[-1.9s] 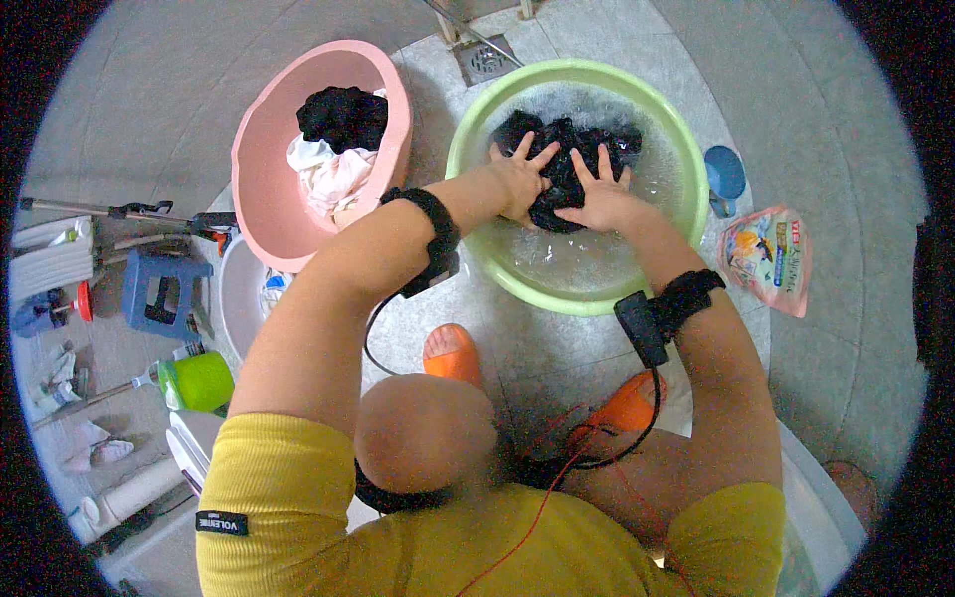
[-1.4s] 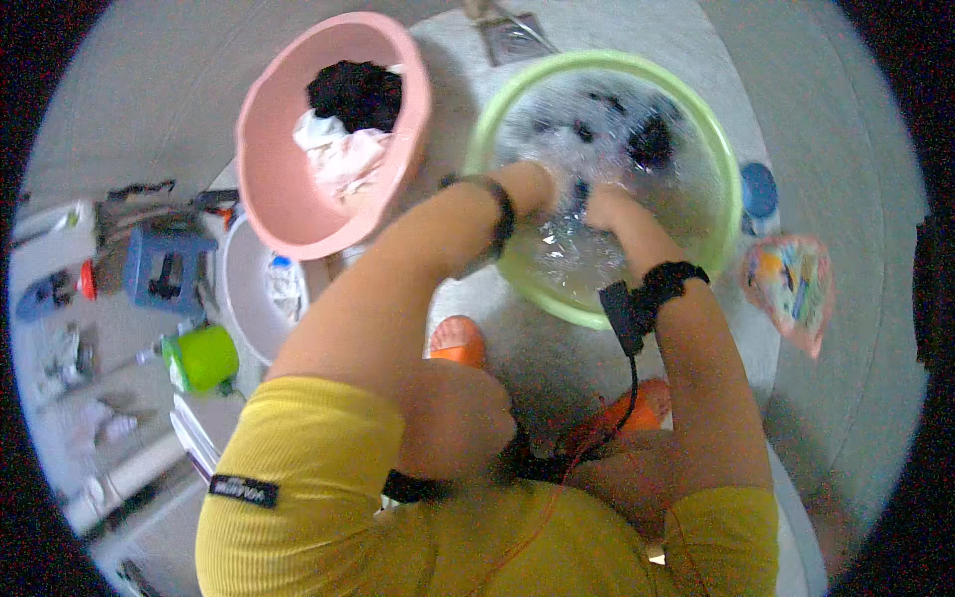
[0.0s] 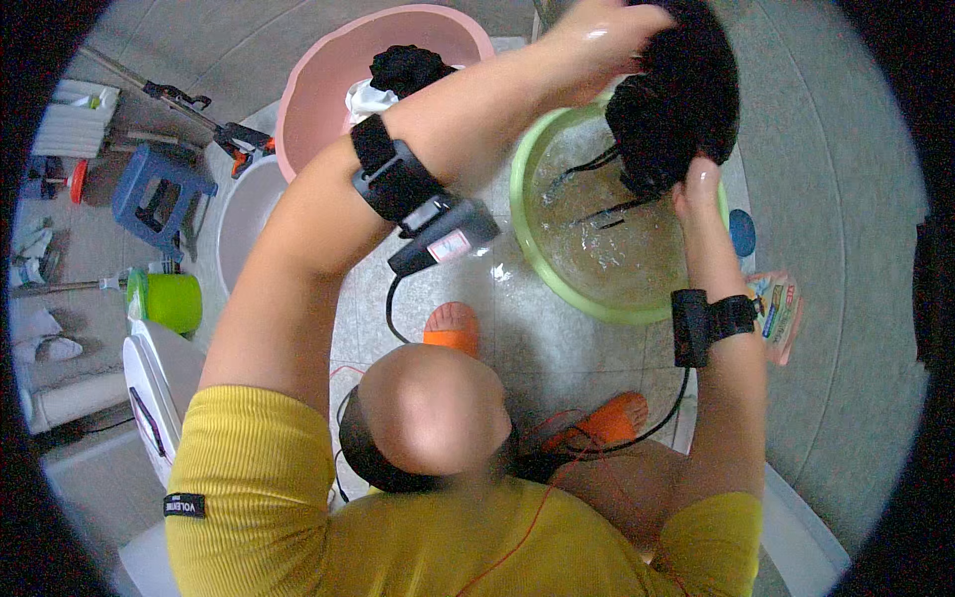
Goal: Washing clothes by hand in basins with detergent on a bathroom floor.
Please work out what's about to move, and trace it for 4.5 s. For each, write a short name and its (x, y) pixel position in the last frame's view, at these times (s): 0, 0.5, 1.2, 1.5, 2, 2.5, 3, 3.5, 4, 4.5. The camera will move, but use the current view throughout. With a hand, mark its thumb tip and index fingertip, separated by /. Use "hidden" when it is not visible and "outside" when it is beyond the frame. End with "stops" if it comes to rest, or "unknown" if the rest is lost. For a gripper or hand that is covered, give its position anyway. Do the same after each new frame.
black garment: (675, 97) (670, 125) (657, 137) (534, 74) (351, 122) stops
white and blue sock: (285, 231) (285, 231) (285, 231) (285, 231) (285, 231) (285, 231) (285, 231) (333, 285) (348, 274) (639, 197)
white plastic basin: (254, 221) (254, 221) (254, 221) (254, 221) (254, 221) (268, 235) (282, 259) (322, 272) stops
left hand: (678, 28)/(684, 32) (648, 196)/(613, 91) (628, 187)/(626, 118) (493, 142)/(503, 108) (271, 188)/(268, 187) (318, 238)/(310, 240) (353, 286)/(354, 270) (353, 287)/(340, 253) (345, 281)/(355, 255) (625, 201)/(619, 172)
right hand: (697, 126)/(685, 121) (703, 118)/(687, 102) (675, 120)/(656, 107) (607, 95)/(592, 74) (560, 95)/(549, 95) (639, 147)/(627, 153) (619, 137)/(606, 143) (643, 132)/(629, 136) (679, 104)/(661, 104) (675, 153)/(657, 159)

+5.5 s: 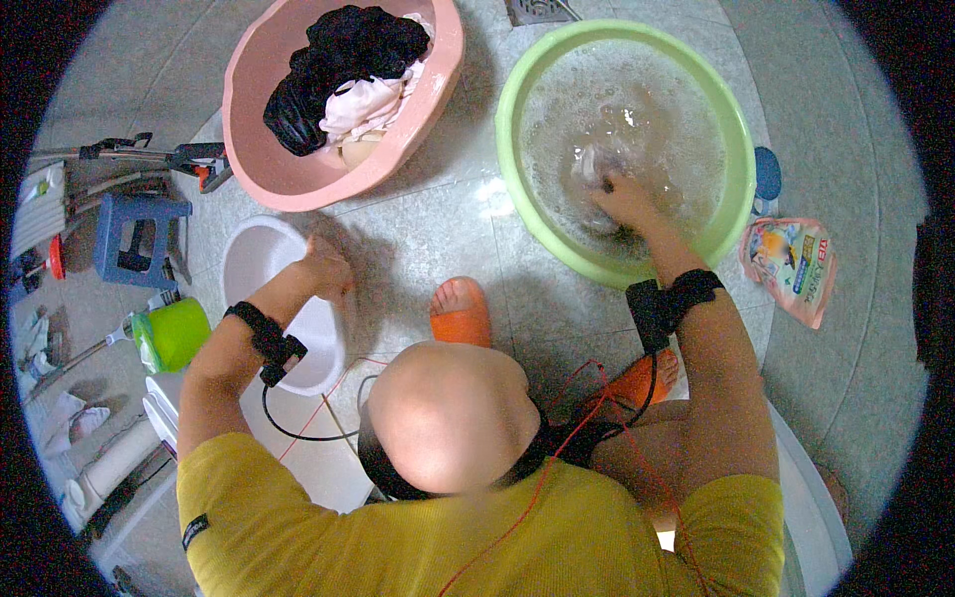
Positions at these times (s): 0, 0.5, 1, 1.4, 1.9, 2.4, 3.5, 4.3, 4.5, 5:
white and blue sock: (603, 182) (644, 208) (675, 172) (678, 129) (650, 156) (645, 143) (659, 129) (658, 136) (645, 140) (659, 131)
white and blue sock: hidden (604, 199) (649, 199) (654, 226) stops
left hand: (342, 304)/(340, 284) (557, 182)/(557, 161) (596, 173)/(597, 153) (638, 132)/(624, 132) (633, 121)/(619, 131) (610, 109)/(611, 121) (613, 99)/(611, 113) (614, 79)/(616, 87) (625, 86)/(621, 93) (658, 114)/(655, 111)
right hand: (587, 191)/(610, 170) (632, 148)/(642, 163) (679, 135)/(681, 164) (697, 131)/(692, 136) (672, 158)/(653, 163) (675, 147)/(665, 152) (712, 135)/(693, 134) (708, 144)/(693, 138) (690, 140)/(686, 147) (733, 221)/(721, 235)

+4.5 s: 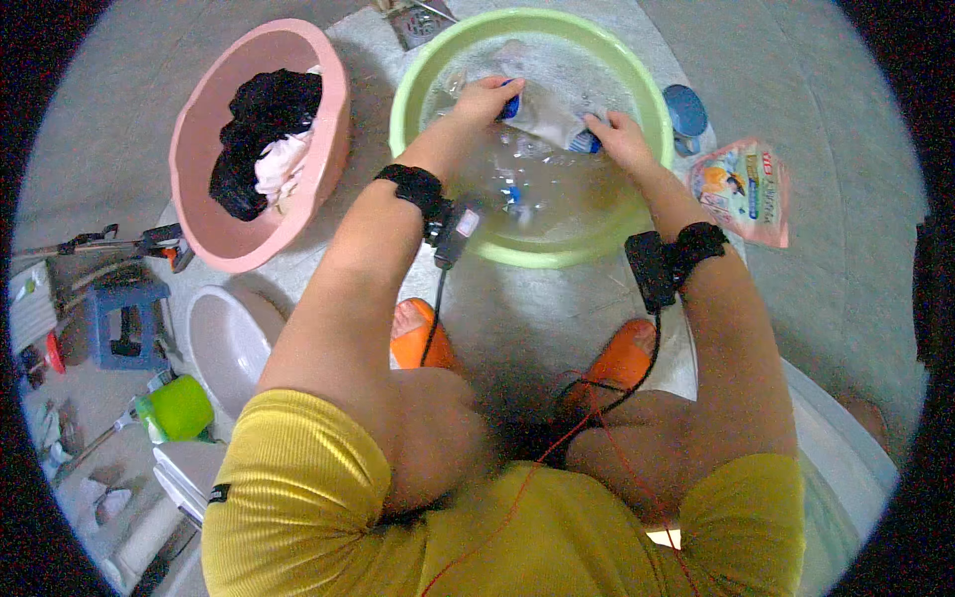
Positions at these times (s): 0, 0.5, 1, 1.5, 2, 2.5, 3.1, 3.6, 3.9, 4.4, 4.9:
white and blue sock: (549, 119) (560, 106) (583, 119) (578, 120) (590, 123) (583, 117) (552, 122) (553, 129) (565, 138) (577, 142) (577, 144)
pink detergent pouch: (742, 190) (742, 190) (742, 190) (742, 190) (742, 190) (742, 190) (742, 190) (719, 155) (732, 158) (634, 161) (607, 161)
left hand: (519, 74)/(520, 83) (559, 90)/(558, 89) (562, 94)/(566, 97) (572, 96)/(582, 97) (591, 103)/(602, 101) (585, 100)/(593, 100) (539, 91)/(542, 103) (551, 100)/(553, 116) (559, 129)/(564, 128) (554, 98)/(576, 113) (569, 94)/(591, 93)
right hand: (602, 105)/(603, 115) (668, 171)/(660, 190) (701, 222)/(709, 214) (766, 204)/(771, 199) (873, 419)/(886, 371) outside (704, 211)/(722, 223) (722, 180)/(717, 184) (756, 168)/(748, 162) (687, 129)/(683, 111) (665, 126)/(657, 110)

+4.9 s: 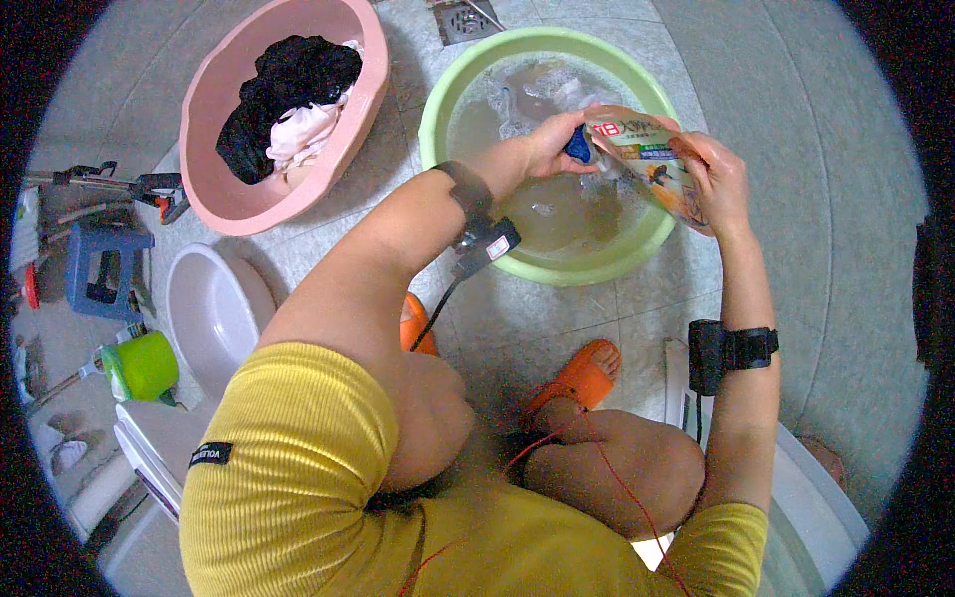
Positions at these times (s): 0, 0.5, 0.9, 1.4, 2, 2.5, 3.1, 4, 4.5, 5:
white and blue sock: (594, 158) (597, 166) (589, 163) (581, 152) (571, 142) (572, 137) (563, 115) (571, 152) (558, 143) (597, 173)
pink detergent pouch: (651, 161) (651, 166) (644, 160) (645, 158) (753, 195) (737, 214) stops
left hand: (595, 110)/(615, 114) (599, 111)/(618, 119) (593, 102)/(609, 114) (578, 106)/(587, 117) (568, 114)/(574, 121) (564, 99)/(572, 107) (561, 84)/(573, 96) (588, 158)/(599, 141) (553, 137)/(558, 123) (612, 177)/(598, 182)
right hand: (682, 151)/(677, 136) (673, 147)/(668, 135) (662, 137)/(658, 128) (677, 140)/(674, 130) (769, 214)/(767, 213) (786, 182)/(792, 186) (601, 97)/(541, 84) (578, 133)/(564, 114) (573, 132)/(551, 110) (606, 149)/(589, 128)

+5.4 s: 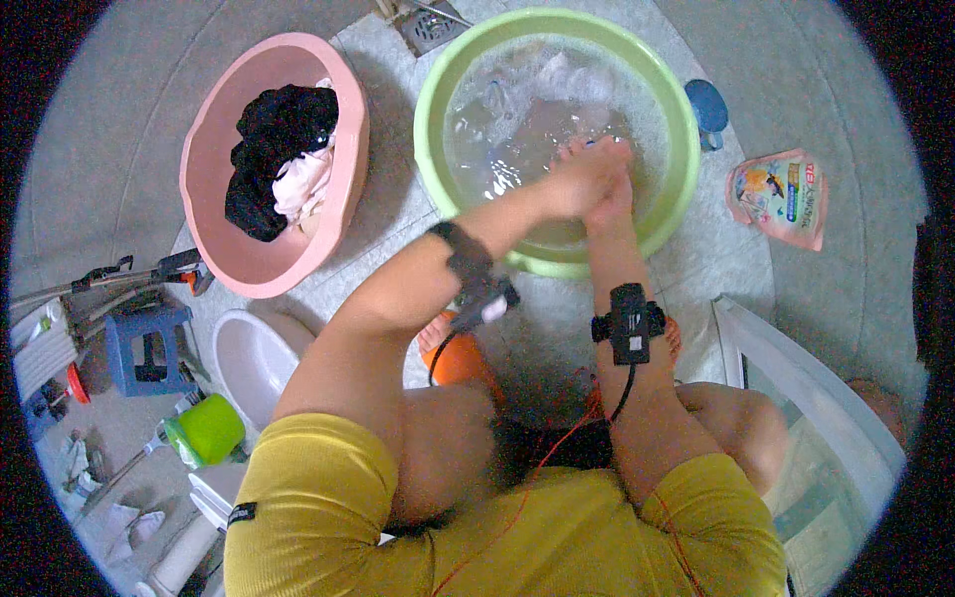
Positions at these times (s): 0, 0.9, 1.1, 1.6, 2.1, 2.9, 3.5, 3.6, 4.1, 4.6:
white and blue sock: (600, 161) (566, 134) (574, 131) (567, 128) (576, 164) (607, 175) (586, 152) (581, 146) (617, 185) (611, 181)
left hand: (622, 161)/(621, 144) (521, 67)/(534, 101) (560, 116)/(553, 125) (533, 81)/(536, 95) (621, 139)/(597, 143) (637, 161)/(620, 163) (579, 95)/(579, 123) (575, 85)/(579, 111) (651, 184)/(632, 178) (639, 180)/(630, 175)
right hand: (603, 145)/(591, 126) (599, 119)/(575, 114) (593, 118)/(578, 114) (603, 121)/(583, 116) (597, 126)/(569, 119) (595, 138)/(578, 135) (624, 129)/(597, 127) (642, 135)/(606, 124) (609, 136)/(588, 130) (600, 137)/(578, 131)

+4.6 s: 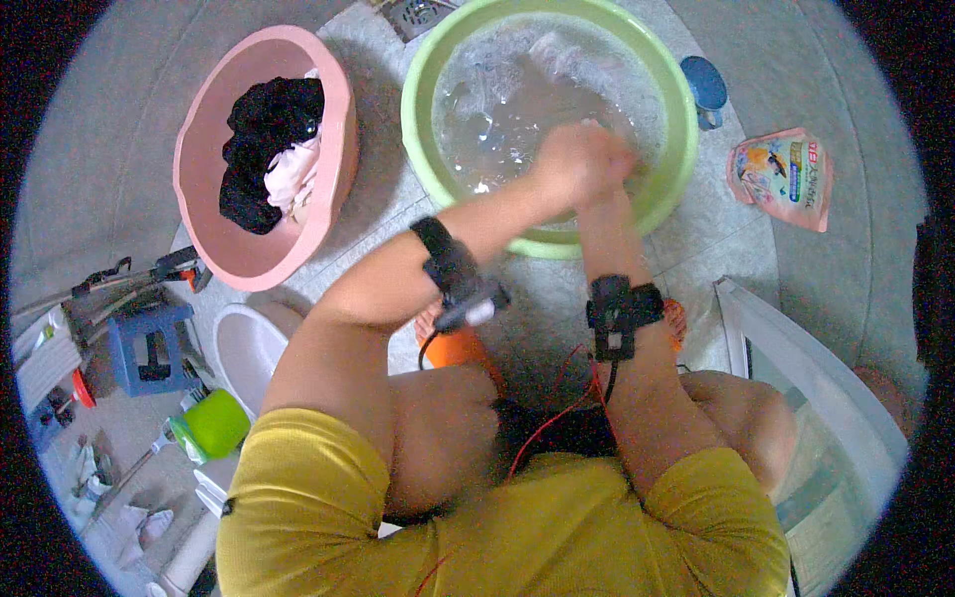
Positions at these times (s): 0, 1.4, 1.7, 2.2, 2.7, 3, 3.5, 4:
white and blue sock: (594, 161) (533, 116) (499, 154) (502, 175) (525, 179) (561, 175) (542, 174) (544, 171)
left hand: (623, 159)/(613, 154) (545, 75)/(532, 86) (520, 96)/(508, 110) (523, 96)/(511, 109) (548, 101)/(534, 117) (556, 110)/(547, 121) (555, 114)/(543, 126) (580, 140)/(571, 142)
right hand: (581, 118)/(559, 113) (548, 95)/(533, 94) (504, 119)/(488, 126) (514, 130)/(499, 136) (526, 133)/(516, 140) (562, 135)/(549, 140) (519, 134)/(504, 137) (534, 132)/(524, 137)

